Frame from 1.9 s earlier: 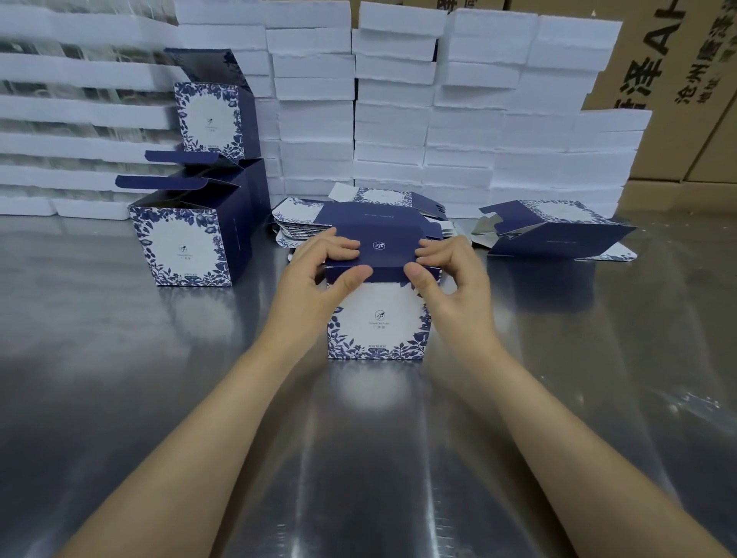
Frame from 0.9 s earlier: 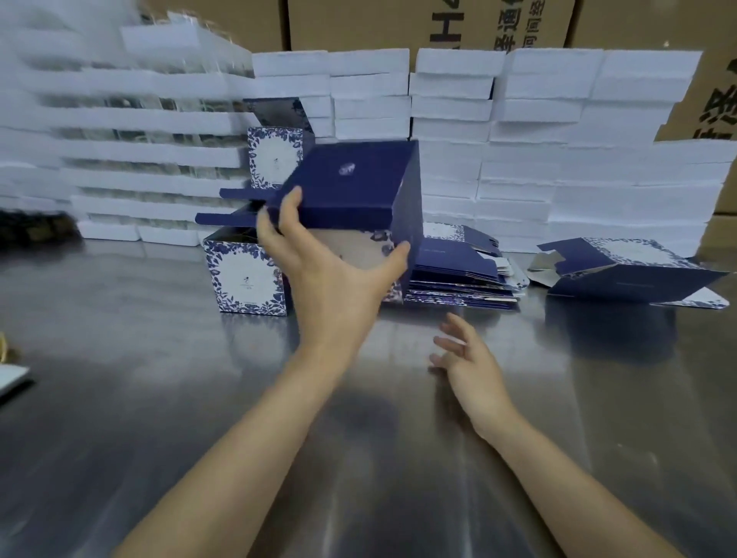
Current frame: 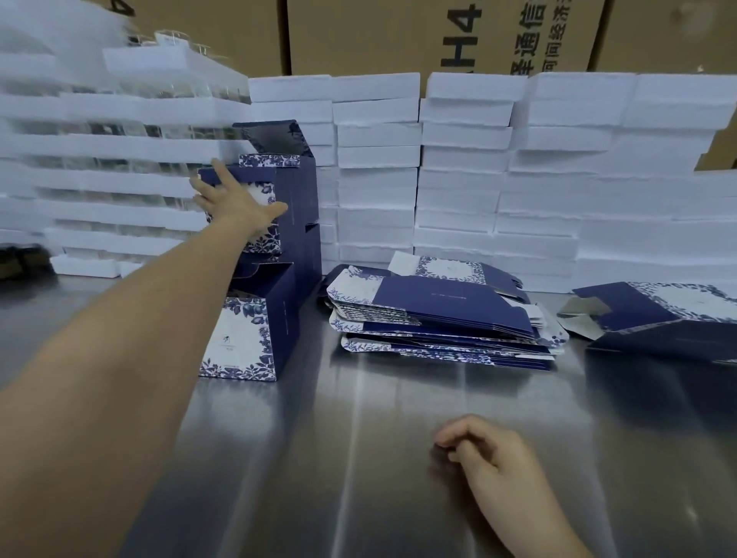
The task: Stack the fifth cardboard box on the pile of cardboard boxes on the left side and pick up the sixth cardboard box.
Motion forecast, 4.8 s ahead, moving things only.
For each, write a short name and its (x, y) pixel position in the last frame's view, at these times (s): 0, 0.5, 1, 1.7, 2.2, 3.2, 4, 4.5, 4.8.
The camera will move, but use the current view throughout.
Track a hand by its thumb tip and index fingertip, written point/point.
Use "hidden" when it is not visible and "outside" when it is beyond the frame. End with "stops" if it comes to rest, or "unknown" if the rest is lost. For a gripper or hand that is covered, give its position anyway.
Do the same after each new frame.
navy and white floral cardboard box: (265, 209) (247, 209) stops
navy and white floral cardboard box: (432, 288) (432, 288) (432, 288) (437, 320) (577, 293) (463, 458) (457, 463) (455, 455) (466, 429)
left hand: (285, 205)/(211, 162) (448, 302)/(447, 335) (437, 401)/(440, 455) (467, 404)/(451, 444) (408, 375)/(398, 355) (352, 386)/(375, 376) (422, 429)/(350, 384) (414, 420)/(369, 373) (355, 354)/(375, 362)
right hand: (462, 446)/(436, 453) (460, 414)/(444, 432) (472, 377)/(459, 378) (494, 362)/(483, 340) (637, 373)/(630, 356) (450, 464)/(443, 414) (479, 445)/(522, 394) (481, 433)/(536, 387) (555, 425)/(535, 380)

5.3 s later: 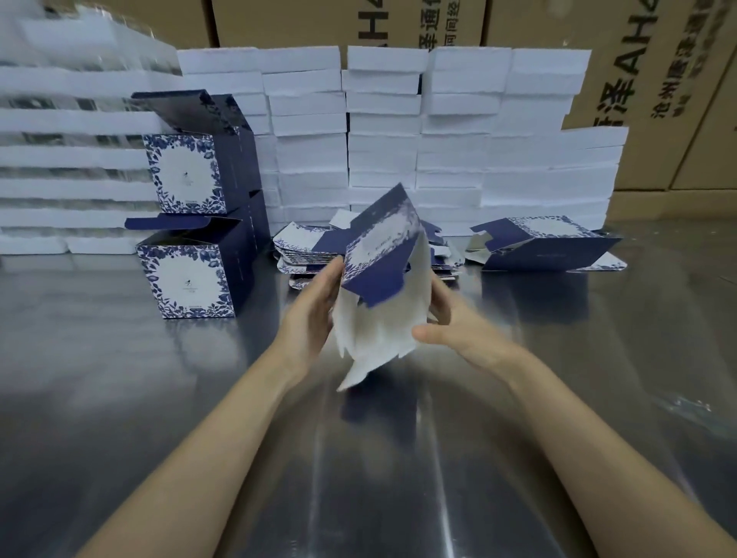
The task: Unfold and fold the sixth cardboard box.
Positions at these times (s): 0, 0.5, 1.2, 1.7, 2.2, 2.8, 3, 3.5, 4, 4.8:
navy and white floral cardboard box: (382, 282) (409, 280) (379, 290) (376, 281) (387, 284) (397, 279) (405, 284) (411, 287) (418, 286) (425, 286)
left hand: (335, 276)/(348, 258) (362, 294)/(360, 289) (324, 286)/(336, 287) (318, 284)/(332, 286) (348, 302)/(343, 283) (370, 333)/(388, 277) (338, 335)/(392, 279) (347, 338)/(384, 279) (354, 336)/(386, 277) (372, 333)/(405, 294)
right hand: (404, 339)/(410, 270) (458, 275)/(450, 289) (453, 300)/(431, 282) (419, 316)/(424, 262) (428, 297)/(439, 268) (466, 276)/(431, 243) (456, 277)/(429, 243) (471, 274)/(438, 254) (422, 280)/(419, 258) (433, 287)/(430, 242)

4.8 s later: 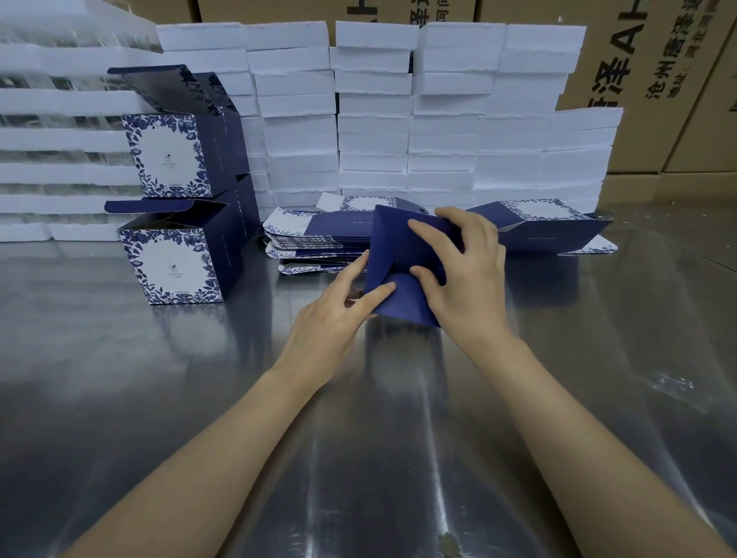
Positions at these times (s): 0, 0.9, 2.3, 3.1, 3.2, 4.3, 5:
navy and white floral cardboard box: (412, 268) (408, 271) (385, 264) (359, 257) (362, 258) (360, 259) (379, 259)
left hand: (360, 317)/(392, 277) (373, 310)/(344, 251) (346, 291)/(298, 249) (313, 260)/(318, 267) (298, 260)/(320, 260) (279, 274)/(291, 272) (362, 288)/(357, 248)
right hand: (421, 269)/(417, 223) (467, 229)/(450, 228) (455, 283)/(454, 257) (389, 285)/(400, 258) (404, 263)/(406, 253) (451, 262)/(431, 264) (417, 249)/(393, 232)

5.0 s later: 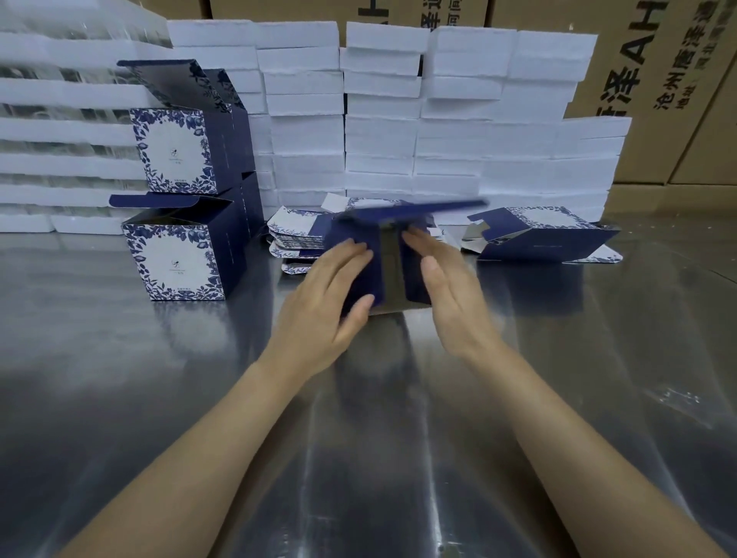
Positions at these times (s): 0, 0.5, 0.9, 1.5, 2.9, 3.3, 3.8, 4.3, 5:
navy and white floral cardboard box: (386, 262) (370, 262) (378, 241) (376, 299) (377, 296) (385, 297) (386, 302) (390, 307) (376, 284)
left hand: (368, 291)/(363, 251) (328, 284)/(323, 236) (342, 265)/(319, 221) (331, 259)/(349, 255) (313, 236)/(322, 278) (310, 251)/(305, 216) (341, 259)/(331, 227) (345, 263)/(343, 232) (317, 254)/(331, 239)
right hand: (425, 253)/(400, 235) (405, 289)/(393, 242) (415, 279)/(390, 229) (412, 259)/(392, 251) (428, 258)/(425, 278) (438, 244)/(440, 226) (427, 270)/(416, 236) (431, 244)/(422, 247) (401, 271)/(406, 242)

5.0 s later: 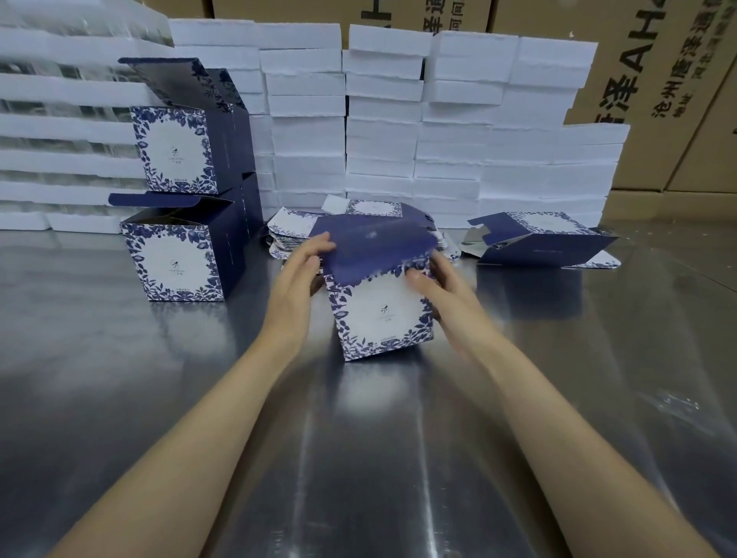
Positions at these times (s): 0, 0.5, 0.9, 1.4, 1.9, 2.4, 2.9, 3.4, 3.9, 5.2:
navy and white floral cardboard box: (379, 288) (375, 290) (380, 301) (384, 309) (382, 308) (374, 309) (381, 299) (383, 306) (374, 305) (386, 308)
left hand: (319, 257)/(334, 241) (357, 275)/(354, 252) (357, 247)/(361, 242) (367, 254)/(365, 238) (367, 256)/(375, 254) (368, 253)/(369, 258) (333, 261)/(358, 261) (329, 259)/(339, 243) (327, 261)/(340, 254) (384, 294)/(381, 299)
right hand: (404, 275)/(408, 245) (416, 281)/(413, 240) (409, 262)/(404, 247) (412, 255)/(408, 249) (403, 258)/(398, 253) (392, 262)/(394, 245) (425, 247)/(418, 247) (424, 264)/(407, 270) (372, 280)/(378, 275) (397, 259)/(410, 295)

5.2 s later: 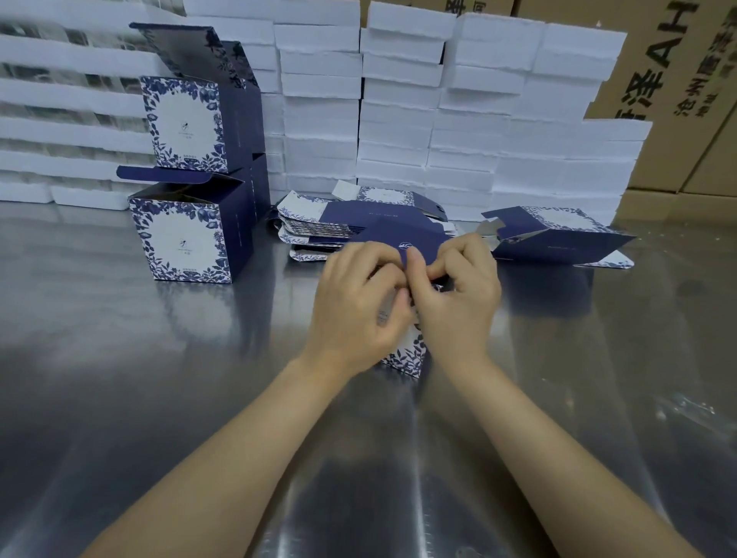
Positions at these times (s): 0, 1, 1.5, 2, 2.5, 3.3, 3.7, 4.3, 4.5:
navy and white floral cardboard box: (403, 297) (387, 299) (399, 300) (395, 301) (398, 300) (394, 292) (392, 296) (376, 286) (375, 293)
left hand: (403, 282)/(398, 287) (377, 264)/(338, 218) (412, 296)/(341, 216) (413, 302)/(329, 225) (409, 301)/(353, 227) (403, 301)/(335, 220) (349, 282)/(361, 259) (314, 207)/(282, 175) (314, 206)/(330, 181)
right hand: (417, 246)/(429, 285) (396, 253)/(364, 263) (397, 239)/(363, 259) (374, 227)/(368, 266) (335, 215)/(370, 271) (378, 238)/(393, 291) (480, 256)/(479, 234) (431, 258)/(455, 212) (397, 271)/(425, 206)

